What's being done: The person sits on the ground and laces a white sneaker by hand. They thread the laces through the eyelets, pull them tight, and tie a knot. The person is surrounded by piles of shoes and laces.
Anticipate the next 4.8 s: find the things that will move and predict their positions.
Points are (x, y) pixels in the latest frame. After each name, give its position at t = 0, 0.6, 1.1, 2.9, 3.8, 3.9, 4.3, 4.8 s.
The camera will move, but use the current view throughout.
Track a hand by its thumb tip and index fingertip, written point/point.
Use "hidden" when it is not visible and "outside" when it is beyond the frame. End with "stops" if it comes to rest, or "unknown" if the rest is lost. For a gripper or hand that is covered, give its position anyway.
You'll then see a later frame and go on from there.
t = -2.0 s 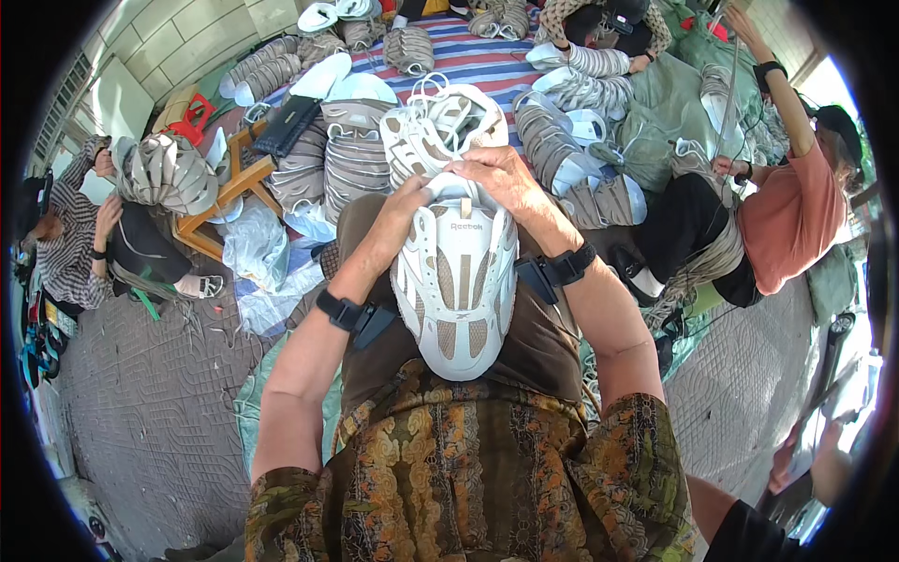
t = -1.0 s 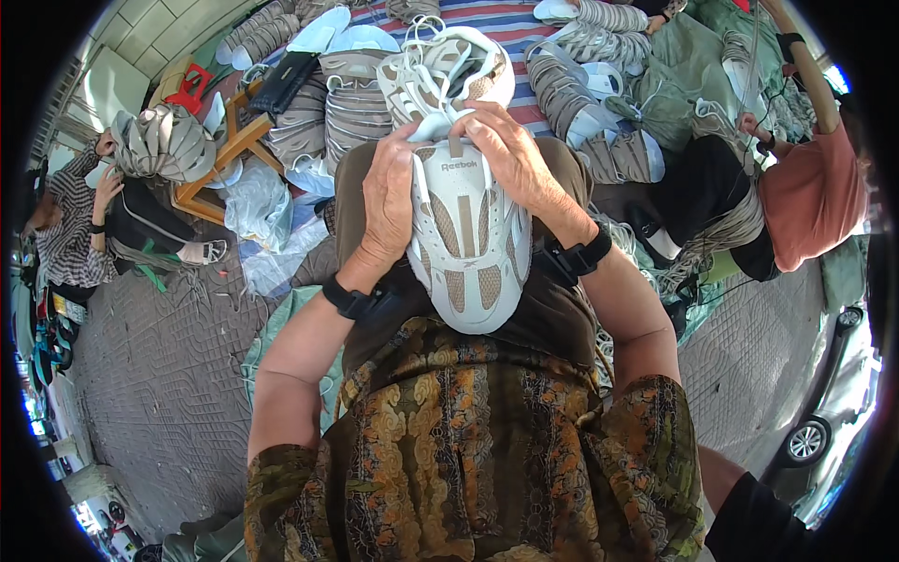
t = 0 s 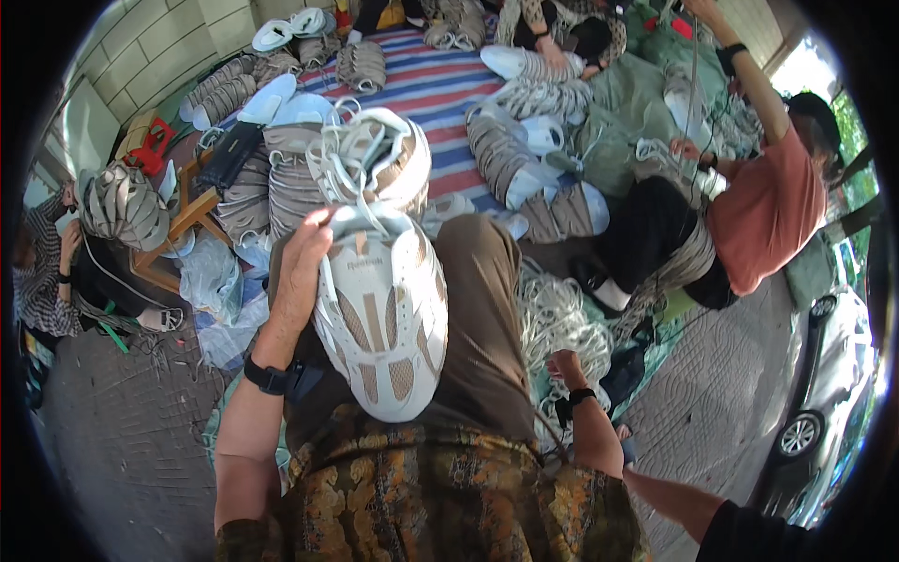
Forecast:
white and tan Reebok sneaker upper: (382, 316) (356, 307) (343, 306) (378, 303) stops
flat white shoelace: hidden hidden hidden (385, 351) (297, 321) (344, 295) (384, 330) (378, 394)
left hand: (325, 229)/(340, 212) (299, 223)/(323, 206) (270, 276)/(276, 267) (387, 384)/(410, 362) (52, 318)/(57, 296) (56, 321)/(58, 306) (77, 393)/(78, 391) (98, 403)/(98, 397)
right hand: (551, 355)/(547, 360) (525, 381)/(523, 373) (526, 381)/(523, 365) (404, 357)/(368, 330) (532, 312)/(537, 314) (590, 274)/(589, 267) (640, 276)/(640, 271) (692, 303)/(688, 299)

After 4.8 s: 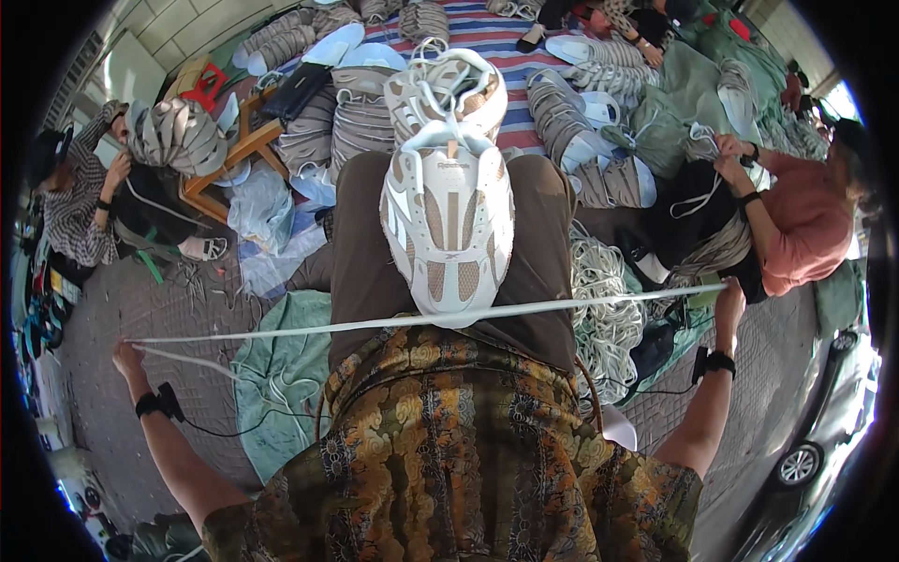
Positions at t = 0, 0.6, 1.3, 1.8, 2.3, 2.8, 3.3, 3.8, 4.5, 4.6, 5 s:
white and tan Reebok sneaker upper: (449, 225) (449, 225) (449, 225) (456, 222) (460, 219) (464, 217) (463, 211) (474, 206) (465, 195) (468, 201) (450, 222)
flat white shoelace: (428, 319) (476, 295) (490, 309) (495, 296) (493, 298) (491, 288) (467, 283) (460, 323) (452, 326) (446, 334) (436, 249)
left hand: (127, 334)/(127, 329) (464, 251)/(485, 236) (459, 282)/(467, 264) (443, 283)/(408, 199) unknown
right hand: (725, 282)/(721, 277) (513, 250)/(504, 244) (478, 284)/(474, 273) (488, 254)/(484, 243) (488, 252)/(488, 247) (485, 247)/(484, 243) (469, 248)/(458, 241) (495, 244)/(495, 240) (477, 240)/(482, 240) (464, 264)/(471, 255) (753, 331)/(696, 328)

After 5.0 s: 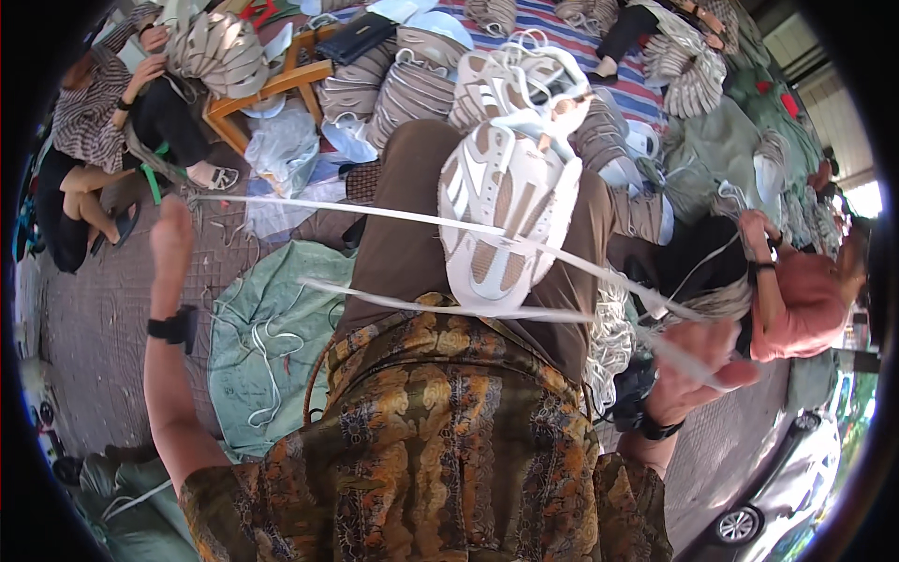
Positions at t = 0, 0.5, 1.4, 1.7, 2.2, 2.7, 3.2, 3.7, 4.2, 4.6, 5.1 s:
left hand: (183, 209)/(178, 208) (163, 256)/(160, 252) (339, 218)/(359, 201) (283, 207)/(288, 214) (236, 208)/(239, 195) (150, 283)/(149, 287) (132, 321)/(137, 323) (135, 360)/(131, 363) (233, 207)/(236, 189) (483, 221)/(489, 212) (469, 226)/(475, 217)
right hand: (761, 378)/(717, 366) (678, 307)/(677, 301) (649, 299)/(646, 288) (683, 339)/(683, 332) (698, 426)/(700, 420) (703, 466)/(705, 463) (710, 495)/(709, 494) (720, 462)/(724, 457) (613, 283)/(613, 273) (548, 251)/(553, 248) (538, 257)/(544, 255)

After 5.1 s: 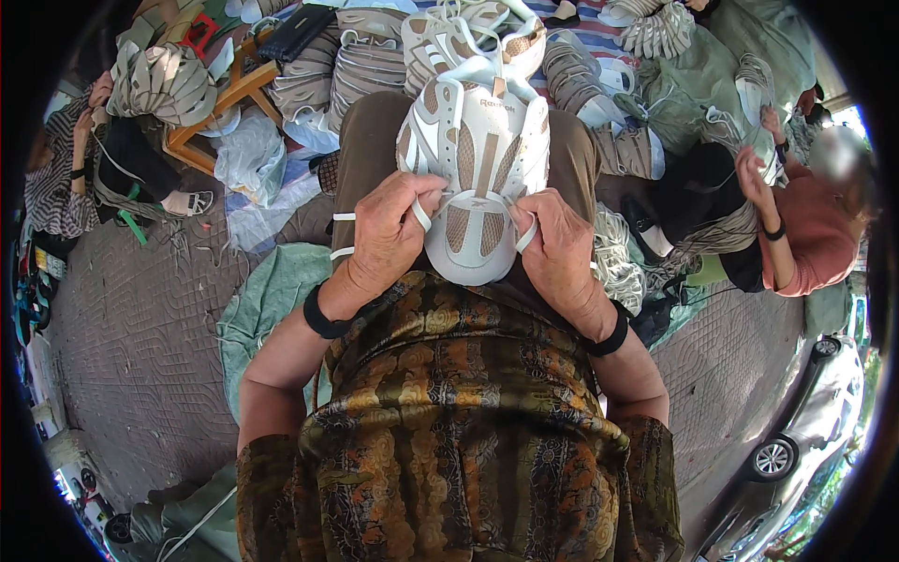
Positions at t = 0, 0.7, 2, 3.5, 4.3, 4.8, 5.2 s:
white and tan Reebok sneaker upper: (475, 170) (478, 174) (480, 168) (493, 175) (508, 176) stops
flat white shoelace: (478, 198) (475, 200) (480, 202) (520, 238) (529, 236) stops
left hand: (436, 195)/(441, 184) (435, 194)/(442, 179) (429, 207)/(463, 179) (455, 201)/(454, 199) (472, 202)/(474, 199) (474, 205)/(480, 199) (475, 203)/(486, 196)
right hand: (519, 215)/(524, 212) (520, 210)/(518, 208) (512, 207)/(515, 199) (524, 223)/(527, 202) (533, 216)/(542, 193) (542, 190)/(549, 193) (527, 187)/(542, 189)

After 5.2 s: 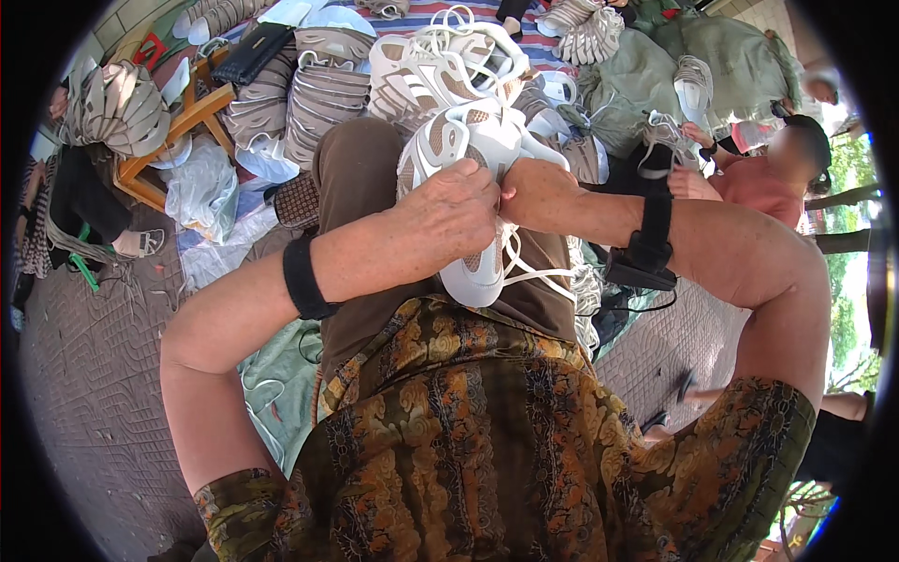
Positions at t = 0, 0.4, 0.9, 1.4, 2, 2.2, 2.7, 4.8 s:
white and tan Reebok sneaker upper: (480, 194) (479, 195) (479, 201) (467, 200) (464, 203) (467, 203) (469, 201) (496, 211)
flat white shoelace: (511, 250) (511, 253) (510, 255) (492, 239) (481, 238) (469, 229) (485, 227) (571, 225)
left hand: (464, 228)/(474, 221) (464, 230)/(467, 226) (462, 232)/(467, 226) (432, 235)/(422, 227) (448, 185)/(438, 189) (461, 138)/(452, 155) (494, 151)/(496, 167) unknown
right hand: (504, 208)/(517, 209) (511, 221)/(521, 209) (502, 210)/(514, 205) (493, 169)/(490, 178) (469, 172)/(468, 168) (482, 171)/(481, 167) (508, 170)/(509, 166) (565, 147)/(530, 58)

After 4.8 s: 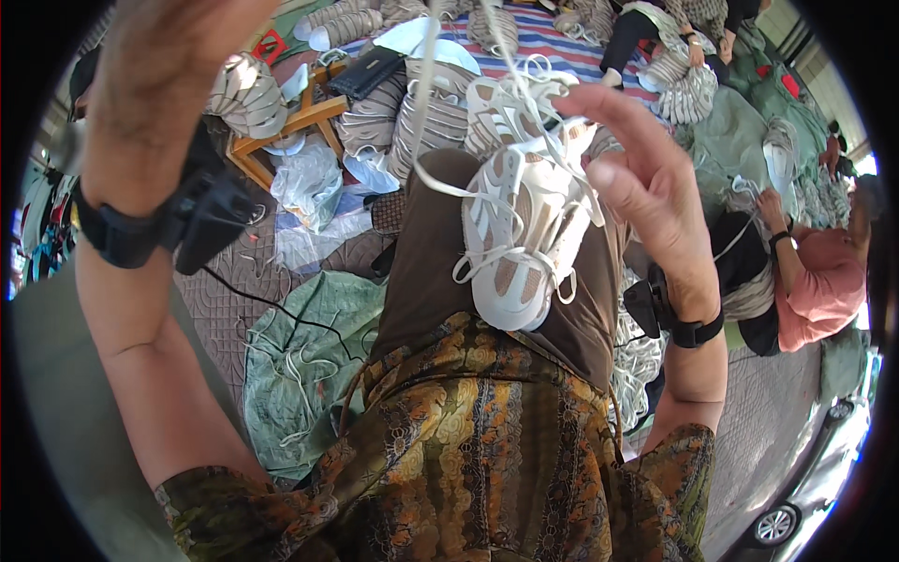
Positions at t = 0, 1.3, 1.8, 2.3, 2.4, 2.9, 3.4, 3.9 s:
white and tan Reebok sneaker upper: (523, 229) (535, 225) (532, 224) (537, 216) (539, 218) (527, 217) (529, 229) (534, 234)
flat white shoelace: (513, 211) (532, 214) (535, 206) (536, 171) (545, 179) (534, 181) (515, 205) (522, 210)
right hand: (574, 178)/(566, 107) (584, 105)/(563, 125) outside (584, 96)/(573, 107) (613, 114)/(605, 126) (602, 132)/(594, 146) (574, 125)/(555, 144) (559, 129)/(541, 144)

